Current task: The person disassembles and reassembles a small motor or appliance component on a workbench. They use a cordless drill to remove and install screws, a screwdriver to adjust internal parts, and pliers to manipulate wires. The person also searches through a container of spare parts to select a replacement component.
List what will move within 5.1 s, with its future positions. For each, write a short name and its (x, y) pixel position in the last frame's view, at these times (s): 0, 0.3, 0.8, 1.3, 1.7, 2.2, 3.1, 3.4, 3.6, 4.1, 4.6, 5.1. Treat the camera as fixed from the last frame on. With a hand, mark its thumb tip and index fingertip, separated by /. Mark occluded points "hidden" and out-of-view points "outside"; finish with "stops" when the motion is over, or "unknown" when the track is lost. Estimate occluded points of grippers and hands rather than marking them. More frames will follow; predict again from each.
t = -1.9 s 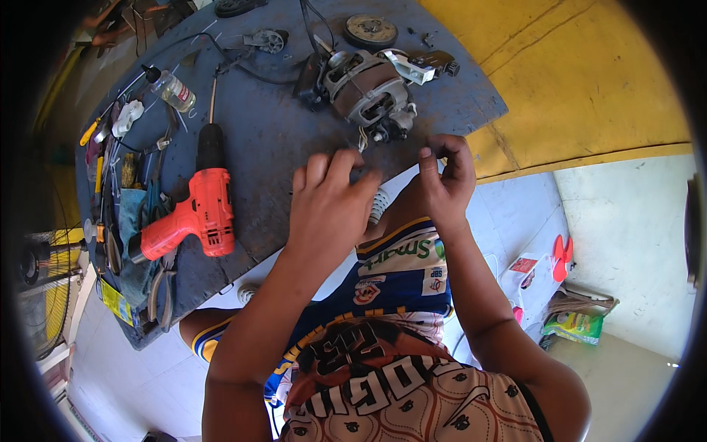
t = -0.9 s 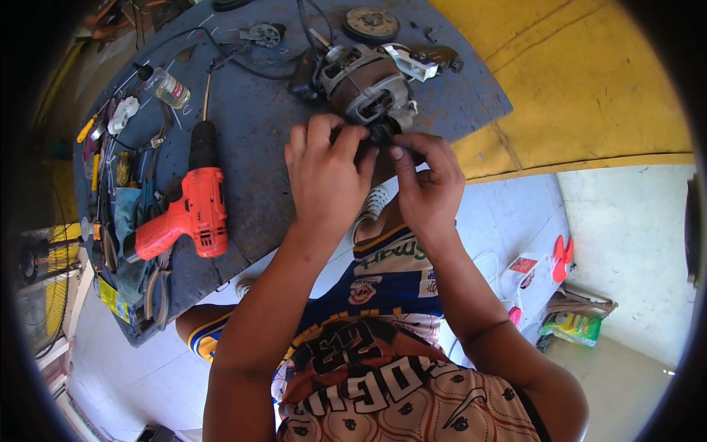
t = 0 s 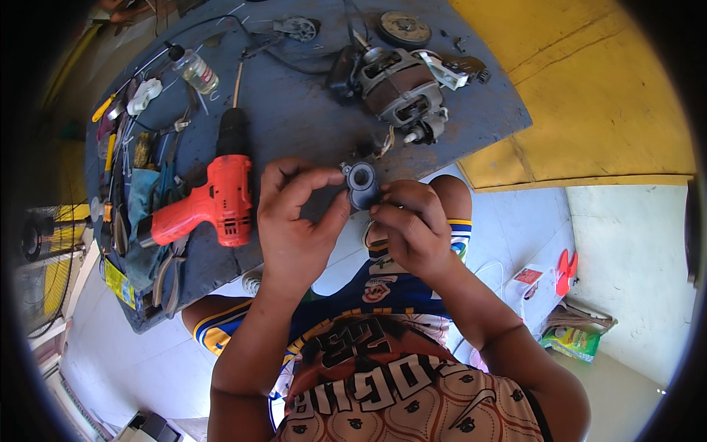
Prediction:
round black gearbox cover: (361, 183) (351, 198) (324, 178) (302, 162) (302, 162) (302, 162) (302, 162) (302, 162) (302, 162) (302, 162) hidden hidden
white gear on a metal shaft: (415, 134) (415, 134) (415, 134) (411, 134) (402, 147) (378, 167) (314, 178) (315, 221) (315, 221) (315, 221) hidden hidden
left hand: (341, 197)/(335, 178) (330, 204)/(317, 181) (334, 153)/(330, 129) (399, 149)/(398, 139) (388, 158)/(392, 145) (359, 184)/(357, 165) (299, 191)/(289, 169) (274, 218)/(261, 190) (265, 224)/(257, 202) (176, 263)/(167, 250) outside/(107, 439) unknown
right hand: (380, 218)/(373, 208) (381, 235)/(366, 222) (414, 179)/(428, 160) (422, 152)/(436, 125) (424, 153)/(438, 125) (393, 188)/(420, 139) (382, 187)/(396, 157) (344, 230)/(340, 199) (331, 238)/(321, 201) (328, 237)/(317, 198) (225, 246)/(203, 196) (97, 408)/(90, 400)

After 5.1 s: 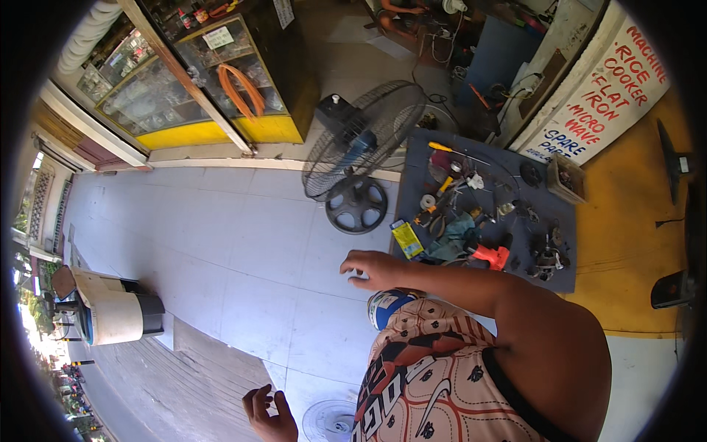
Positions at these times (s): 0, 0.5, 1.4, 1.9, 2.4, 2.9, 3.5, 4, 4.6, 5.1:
clear plastic tub of spare parts: hidden hidden hidden (464, 79) (464, 79) (464, 79) (464, 79) (464, 79) (440, 79) (426, 86)
coiled white cable: hidden hidden hidden hidden (461, 71) (461, 71) (461, 71) (461, 71) (424, 67) (410, 72)
brown push-button switch strip: hidden hidden hidden hidden hidden hidden hidden hidden (428, 82) (414, 86)
white braided cord: hidden hidden hidden hidden hidden hidden hidden hidden (425, 81) (411, 84)
tan plastic valve body: hidden hidden hidden hidden hidden hidden hidden hidden (432, 89) (416, 92)
left hand: (276, 393)/(269, 387) (233, 338)/(237, 345) (227, 142)/(226, 144) (310, 95)/(310, 95) (339, 55)/(338, 58) (346, 33)/(342, 35) (421, 48)/(419, 49) (466, 78)/(468, 79) (425, 69)/(427, 70) (414, 72)/(417, 73)
right hand: (350, 282)/(343, 272) (214, 262)/(209, 256) (248, 119)/(254, 115) (316, 68)/(325, 66) (391, 82)/(395, 87) (402, 92)/(405, 104) (427, 63)/(429, 71) (458, 93)/(463, 98) (422, 82)/(426, 88) (407, 84)/(410, 90)

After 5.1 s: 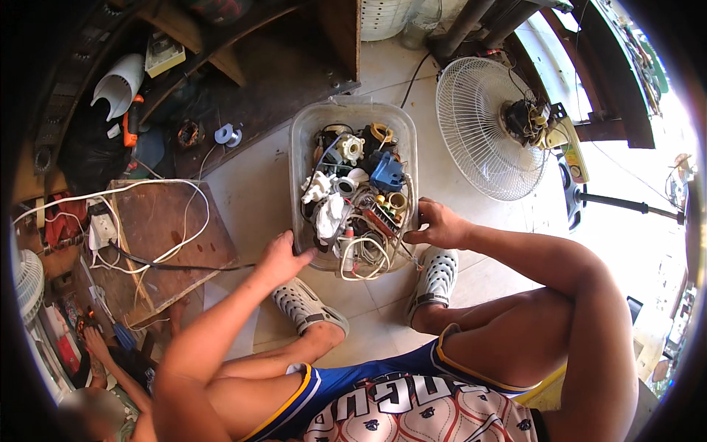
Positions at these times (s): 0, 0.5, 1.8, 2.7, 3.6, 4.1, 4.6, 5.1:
black fan gearbox with white stem: hidden hidden hidden hidden (335, 198) (376, 204) (377, 202) (392, 184)
white braided cord: (405, 227) (392, 239) stops
white molded plastic bracket: (317, 187) (315, 188) (330, 137) (319, 142) stops
crumpled white wrapper: (329, 217) (317, 223) stops
left hand: (313, 249)/(299, 242) (305, 150)/(304, 144) (314, 141)/(319, 117) (302, 212)/(327, 200) (320, 208)/(308, 185) (340, 209)/(356, 195) (336, 208)/(341, 195) (321, 246)/(342, 210)
right hand: (405, 239)/(407, 221) (410, 280)/(401, 239) (418, 295)/(402, 262) (422, 301)/(408, 268) (350, 252)/(368, 172) (361, 234)/(369, 182) (361, 232)/(372, 179) (384, 160)/(383, 174)

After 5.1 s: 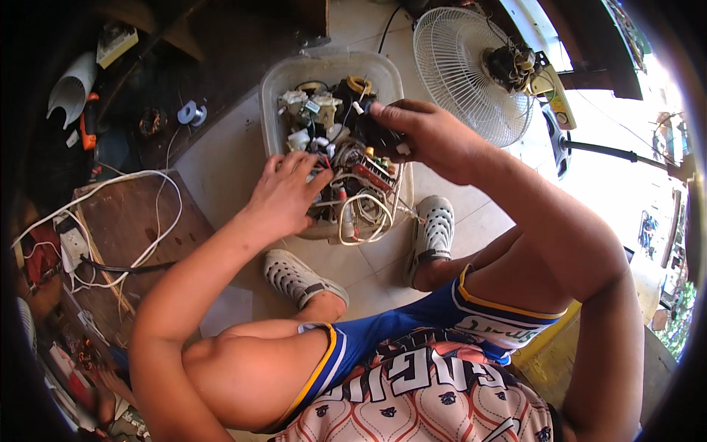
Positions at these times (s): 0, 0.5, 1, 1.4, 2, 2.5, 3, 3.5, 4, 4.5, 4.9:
coiled white cable: (366, 218) (366, 218) (369, 218) (328, 91) (339, 82) (339, 82) hidden hidden hidden hidden hidden
white braided cord: (398, 188) (398, 188) (398, 188) (398, 188) (398, 188) (398, 188) (365, 163) (311, 107) (325, 89) (336, 75) (336, 75)
left hand: (308, 214)/(327, 170) (313, 121)/(328, 81) (342, 232)/(360, 230) (297, 104)/(298, 91) (311, 178)/(325, 169) (326, 211)/(364, 207) (333, 191)/(354, 186) (308, 102)/(313, 84) (329, 193)/(340, 181) (320, 182)/(332, 175) (319, 146)/(328, 146)
right hand: (371, 106)/(369, 124) (383, 147)/(383, 124) (399, 183)/(396, 152) (396, 170)/(393, 134) (386, 192)/(345, 175) (344, 72)/(313, 25) (357, 58)/(332, 25) (418, 200)/(410, 200) (348, 132)/(318, 126) (370, 108)/(336, 91) (392, 202)/(392, 199)

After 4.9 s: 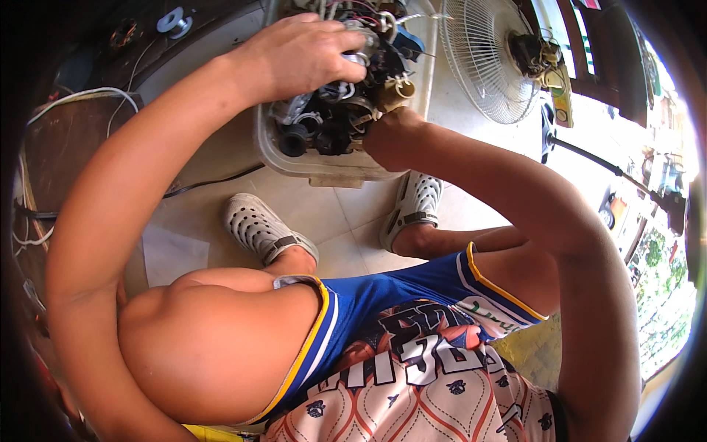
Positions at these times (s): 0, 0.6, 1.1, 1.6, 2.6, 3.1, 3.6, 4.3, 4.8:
yellowed gear on a metal shaft: hidden hidden hidden (414, 89) (478, 60) (478, 66) (497, 75) (507, 84) (492, 83)
grey metal solenoid valve: (289, 108) (288, 94) stops
left hand: (331, 68)/(341, 71) (342, 70)/(356, 75) (345, 70)/(362, 76) (379, 42)/(401, 37) (450, 39)/(445, 22) (455, 39)/(455, 24) (439, 53)/(452, 34) (437, 69)/(496, 59) (415, 72)/(470, 64)
right hand: (391, 152)/(389, 149) (399, 147)/(400, 145) (379, 148)/(378, 147) (433, 117)/(433, 89) (485, 91)/(461, 55) (495, 93)/(463, 67) (497, 120)/(511, 61) (511, 128)/(514, 71) (487, 120)/(494, 64)

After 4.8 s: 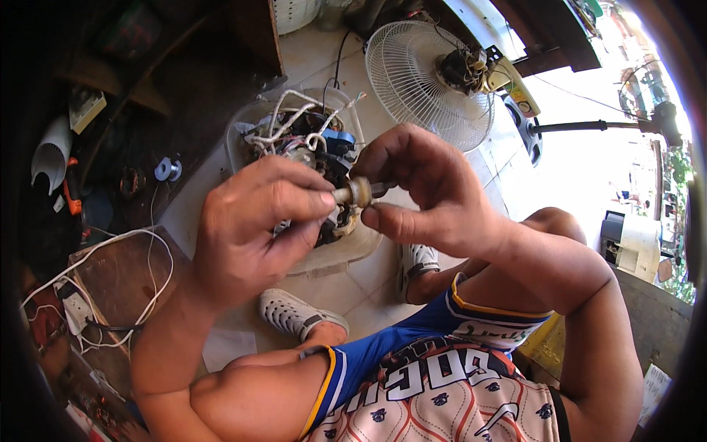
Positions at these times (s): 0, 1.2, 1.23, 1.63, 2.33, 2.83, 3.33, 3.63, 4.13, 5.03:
tan plastic valve body: (344, 188) (344, 188) (344, 188) (344, 188) (344, 188) (344, 188) (331, 184) (322, 182) (305, 214) (305, 214)
left hand: (308, 213)/(324, 203) (329, 234)/(334, 232) (330, 233)/(334, 230) (316, 199)/(318, 196) (330, 230)/(330, 225) (277, 246)/(278, 242) (265, 227)/(268, 225) (260, 231)/(269, 226) (263, 216)/(273, 211) (256, 172)/(262, 158)
right hand: (365, 223)/(360, 171) (420, 192)/(413, 178) (417, 194)/(410, 183) (396, 195)/(374, 185) (374, 186)/(357, 167) (362, 183)/(346, 172) (321, 186)/(317, 176) (323, 159)/(317, 146) (316, 162)/(303, 151) (314, 178)/(318, 170)

